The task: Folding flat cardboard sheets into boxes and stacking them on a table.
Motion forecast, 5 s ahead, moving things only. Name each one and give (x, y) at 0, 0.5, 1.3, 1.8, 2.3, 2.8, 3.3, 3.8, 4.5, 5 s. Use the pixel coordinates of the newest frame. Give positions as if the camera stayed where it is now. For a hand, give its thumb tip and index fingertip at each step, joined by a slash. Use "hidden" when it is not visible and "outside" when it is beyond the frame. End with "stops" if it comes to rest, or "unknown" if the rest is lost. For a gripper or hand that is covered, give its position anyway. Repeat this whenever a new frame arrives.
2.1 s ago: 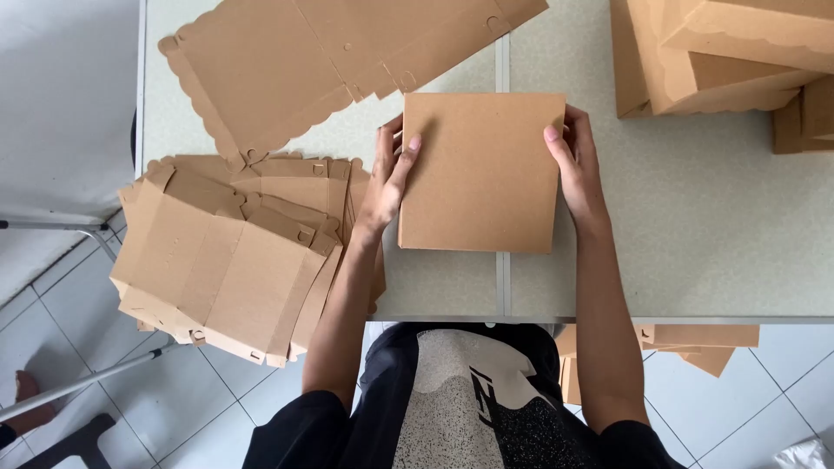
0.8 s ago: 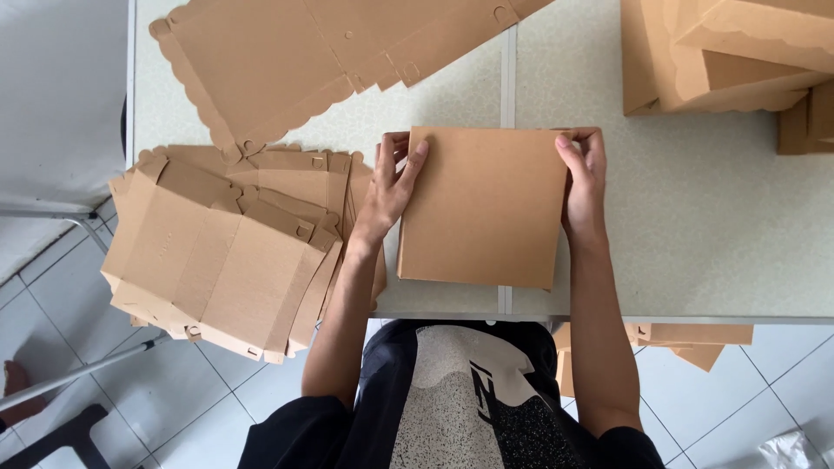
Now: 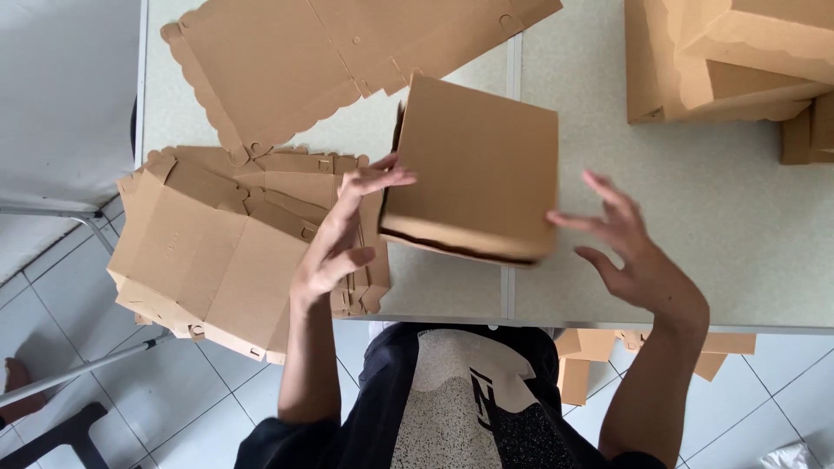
brown cardboard box with scalloped lid: (472, 169) (465, 170) (472, 182) (474, 186) (478, 179) (467, 197) (469, 204) (452, 204) (443, 199) (443, 198)
left hand: (373, 257)/(399, 178) (386, 250)/(406, 227) (406, 205)/(386, 182) (422, 228)/(396, 196) (406, 222)/(374, 163) (485, 193)/(520, 170) (546, 159)/(525, 184) (498, 202)/(523, 191) (518, 196)/(515, 187) (501, 203)/(512, 176)
right hand: (581, 250)/(554, 221) (523, 231)/(524, 194) (530, 219)/(546, 189) (528, 220)/(546, 195) (550, 232)/(591, 166) (540, 223)/(567, 178) (543, 208)/(555, 216) (519, 233)/(529, 224) (504, 240)/(514, 237) (534, 218)/(532, 218)

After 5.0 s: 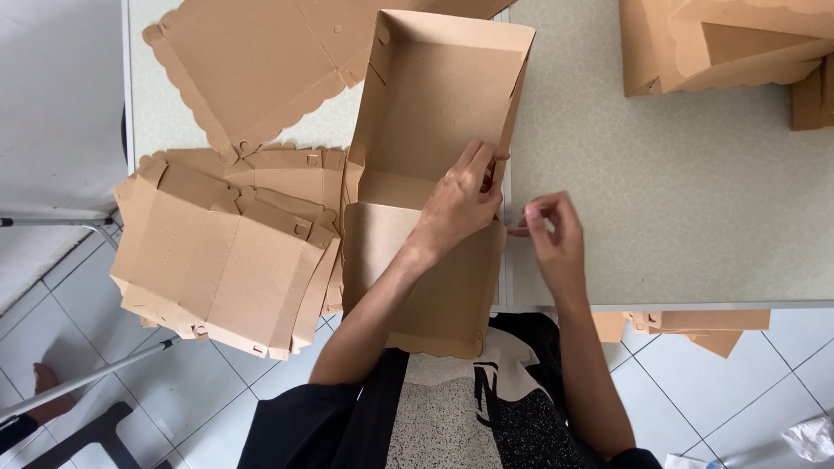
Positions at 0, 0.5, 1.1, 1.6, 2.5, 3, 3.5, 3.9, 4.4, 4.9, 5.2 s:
brown cardboard box with scalloped lid: (433, 189) (437, 191) (436, 187) (438, 184) (447, 169) (449, 161) (445, 156) (448, 162) (439, 166) (424, 159) (418, 157)
left hand: (493, 191)/(503, 163) (520, 223)/(517, 139) (504, 183)/(491, 193) (505, 179)/(496, 188) (518, 168)/(504, 177) (519, 161)/(505, 174) (525, 155)/(510, 162) (516, 170)/(510, 173) (484, 173)/(513, 166) (479, 148)/(496, 159) (468, 144)/(486, 159)
right hand: (526, 206)/(525, 206) (507, 169)/(506, 187) (512, 184)/(515, 193) (517, 180)/(511, 191) (523, 174)/(523, 185) (520, 174)/(518, 181) (514, 182)/(518, 175) (533, 194)/(523, 187) (513, 153)/(502, 167) (572, 200)/(552, 223) (555, 213)/(541, 234)

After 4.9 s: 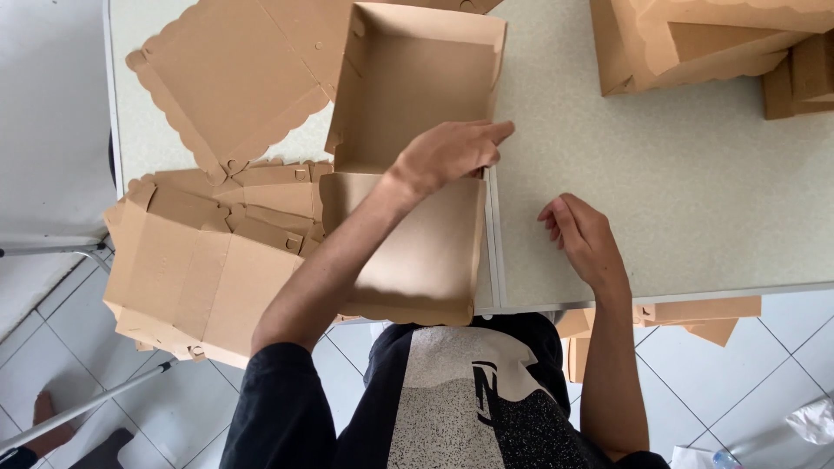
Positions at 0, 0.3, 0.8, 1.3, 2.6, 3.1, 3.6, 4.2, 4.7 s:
brown cardboard box with scalloped lid: (412, 165) (407, 164) (429, 151) (464, 119) (444, 166) (447, 171) (445, 174) (441, 174) (442, 166)
left hand: (465, 153)/(483, 162) (454, 149)/(473, 163) (474, 107)/(509, 120) (406, 8)/outside (382, 191)/(379, 203) (380, 203)/(375, 215) (376, 206)/(374, 219) (414, 212)/(368, 226) (523, 175)/(507, 166)
right hand: (558, 199)/(541, 222) (543, 212)/(531, 233) (549, 214)/(526, 243) (536, 256)/(541, 209) (500, 171)/(512, 172) (522, 183)/(536, 195) (519, 189)/(519, 204) (520, 186)/(528, 204) (511, 191)/(527, 208)

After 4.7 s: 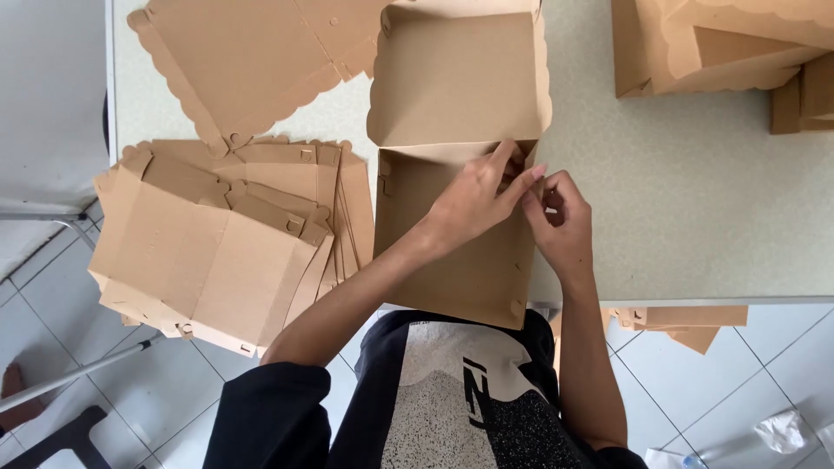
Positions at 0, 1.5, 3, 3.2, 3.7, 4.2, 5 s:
brown cardboard box with scalloped lid: (457, 156) (465, 169) (458, 165) (457, 163) (469, 173) (475, 158) (484, 126)
left hand: (542, 170)/(523, 161) (524, 211)/(528, 210) (532, 210)/(543, 209) (542, 214)/(540, 201) (520, 229)/(528, 226) (400, 188)/(389, 168) (388, 107)/(388, 92)
right hand: (525, 187)/(540, 205) (540, 183)/(544, 203) (542, 210)/(520, 185) (552, 197)/(524, 184) (533, 190)/(548, 217) (543, 172)/(558, 198) (576, 130)/(587, 102)

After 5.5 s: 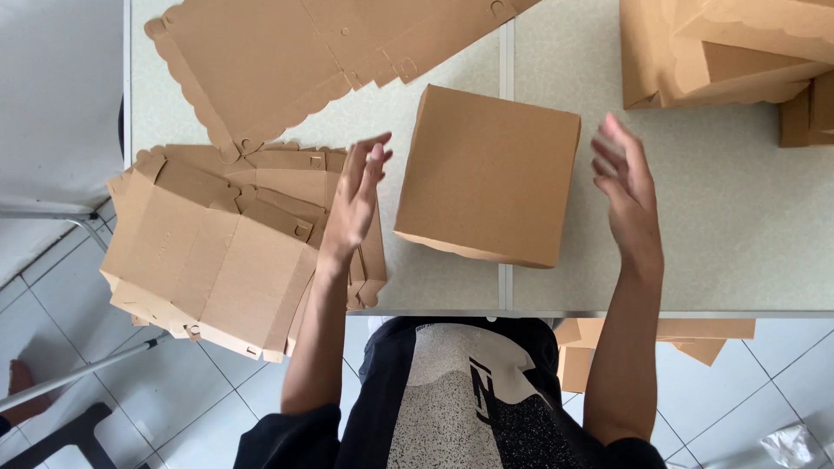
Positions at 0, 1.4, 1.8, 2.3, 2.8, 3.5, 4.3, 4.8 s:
brown cardboard box with scalloped lid: (489, 176) (489, 176) (488, 163) (511, 194) (509, 200) (484, 147) (462, 214) (495, 194)
left hand: (377, 145)/(391, 134) (414, 164)/(384, 116) (431, 148)/(410, 109) (433, 228)/(380, 133) (425, 258)/(409, 182) (420, 213)/(408, 177) (410, 238)/(373, 167) (374, 245)/(296, 146)
right hand: (600, 178)/(610, 117) (557, 183)/(606, 136) (507, 162)/(566, 112) (550, 248)/(601, 174) (511, 257)/(546, 203) (525, 227)/(546, 191) (516, 268)/(571, 163) (555, 262)/(659, 166)

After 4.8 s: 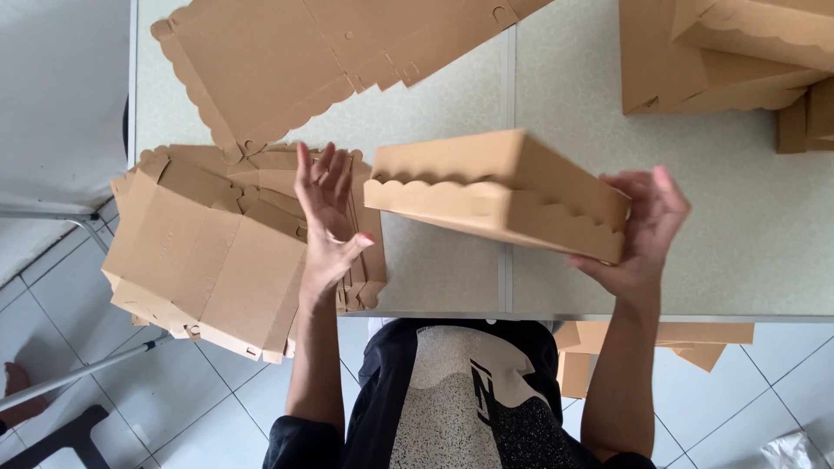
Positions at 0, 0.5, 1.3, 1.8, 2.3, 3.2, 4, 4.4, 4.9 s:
brown cardboard box with scalloped lid: (498, 195) (469, 193) (450, 182) (435, 183) (483, 215) (471, 216) (487, 202) (472, 168) (491, 147)
left hand: (377, 245)/(301, 147) (393, 223)/(374, 175) (413, 226)/(333, 130) (340, 209)/(304, 169) (404, 252)/(388, 167) (360, 266)/(347, 164) (414, 216)/(405, 191) (403, 178)/(376, 146) (424, 176)/(393, 144)
right hand: (556, 264)/(660, 170) (496, 264)/(519, 206) (501, 259)/(561, 162) (531, 254)/(590, 164) (507, 274)/(607, 151) (530, 275)/(576, 205) (517, 281)/(569, 212) (499, 256)/(517, 231) (436, 268)/(473, 217)

